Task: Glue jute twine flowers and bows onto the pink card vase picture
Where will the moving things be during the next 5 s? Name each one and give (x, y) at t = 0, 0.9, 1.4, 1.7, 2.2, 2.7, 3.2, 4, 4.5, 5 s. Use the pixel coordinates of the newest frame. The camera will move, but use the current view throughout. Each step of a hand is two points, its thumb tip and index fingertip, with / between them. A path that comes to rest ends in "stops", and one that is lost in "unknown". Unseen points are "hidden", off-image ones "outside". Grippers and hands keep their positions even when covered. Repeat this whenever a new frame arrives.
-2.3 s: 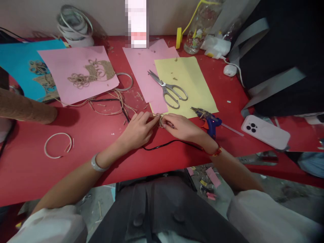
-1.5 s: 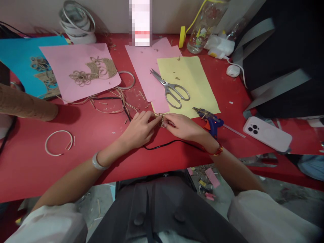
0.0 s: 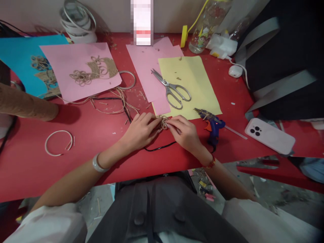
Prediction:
left hand: (160, 129)/(163, 118) (163, 128)/(160, 120) (163, 128)/(160, 120) (163, 128)/(160, 120) (163, 130)/(160, 120) (163, 131)/(160, 127) (161, 132)/(162, 127) (160, 132)/(163, 126) (161, 132)/(162, 127) (159, 131)/(162, 129)
right hand: (169, 125)/(164, 123) (167, 127)/(164, 123) (167, 127)/(164, 123) (167, 127)/(163, 123) (172, 124)/(170, 125) (170, 125)/(170, 128) (169, 124)/(165, 124) stops

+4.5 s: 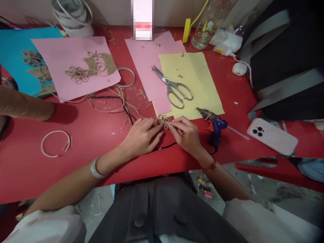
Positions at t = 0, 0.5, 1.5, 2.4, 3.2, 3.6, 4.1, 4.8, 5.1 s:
looped jute twine flower: (164, 122) (163, 123) (163, 122) (148, 52) (152, 53) (154, 54) (154, 52) (154, 54) (155, 56)
left hand: (162, 133)/(163, 127) (160, 132)/(163, 129) (162, 116)/(158, 114) (144, 41)/(145, 36) (149, 42)/(138, 31) (156, 44)/(139, 31) (157, 48)/(142, 35) (156, 47)/(142, 33) (153, 50)/(141, 33)
right hand: (170, 126)/(164, 123) (169, 126)/(165, 124) (169, 123)/(168, 123) (199, 31)/(201, 47) (161, 83)/(159, 65) (161, 81)/(158, 67) (167, 73)/(169, 60) (166, 74)/(162, 64) (168, 79)/(162, 65)

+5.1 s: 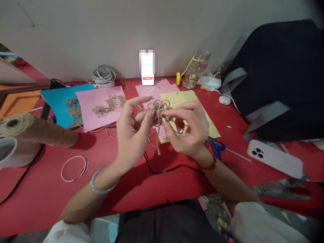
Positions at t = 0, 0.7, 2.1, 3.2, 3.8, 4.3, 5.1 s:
looped jute twine flower: (158, 110) (150, 101) (161, 111) (157, 111) (161, 114) stops
left hand: (157, 109)/(151, 100) (146, 105)/(141, 91) (149, 103)/(156, 110) (155, 107)/(162, 106) (160, 110)/(165, 107) stops
right hand: (166, 120)/(163, 114) (189, 93)/(179, 109) (168, 111)/(167, 116) (171, 105)/(173, 101) (167, 110)/(167, 105) (166, 113)/(167, 105) (167, 115)/(165, 105)

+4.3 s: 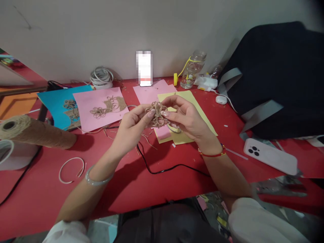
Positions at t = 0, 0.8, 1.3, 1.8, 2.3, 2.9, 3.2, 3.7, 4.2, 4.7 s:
left hand: (159, 110)/(163, 109) (159, 111)/(163, 110) (160, 111)/(163, 109) (159, 112)/(164, 110) (157, 113)/(164, 109) (160, 112)/(165, 112) (160, 113)/(165, 111) (162, 115)/(165, 111) (163, 117)/(166, 109) (165, 117)/(167, 111)

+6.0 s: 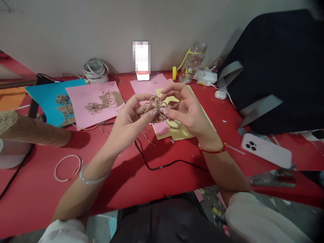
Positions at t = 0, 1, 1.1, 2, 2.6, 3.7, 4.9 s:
looped jute twine flower: (158, 109) (155, 108) (155, 107) (157, 107) (161, 112) (158, 108) (157, 140)
left hand: (161, 111)/(158, 100) (161, 111)/(157, 92) (162, 110)/(157, 92) (160, 110)/(157, 92) (164, 116)/(165, 97) (153, 112)/(156, 100) (145, 118)/(148, 118)
right hand: (162, 111)/(162, 96) (161, 111)/(160, 104) (161, 110)/(160, 103) (187, 86)/(179, 87) (167, 101)/(168, 103) (160, 103)/(163, 117) (166, 136)/(174, 145)

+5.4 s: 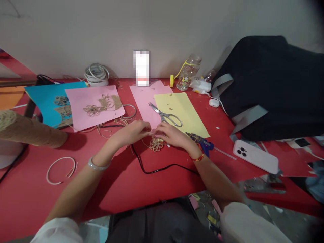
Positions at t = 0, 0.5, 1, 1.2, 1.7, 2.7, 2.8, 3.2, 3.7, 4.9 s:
looped jute twine flower: (156, 144) (156, 144) (156, 144) (156, 144) (158, 136) (158, 116) (156, 120) (156, 123) stops
left hand: (152, 134)/(150, 135) (155, 134)/(153, 135) (155, 133)/(152, 136) (154, 140)/(151, 140) (152, 132)/(148, 133) (136, 114)/(132, 112) (136, 115)/(134, 114) (152, 131)/(160, 131) (149, 137)/(158, 134) (146, 140)/(157, 140)
right hand: (158, 135)/(152, 135) (158, 131)/(155, 132) (157, 134)/(160, 138) (157, 132)/(161, 138) (158, 126)/(158, 127) (161, 108)/(166, 119) (158, 113)/(166, 124) (153, 115)/(162, 130) (162, 109)/(173, 127) (162, 125)/(155, 129)

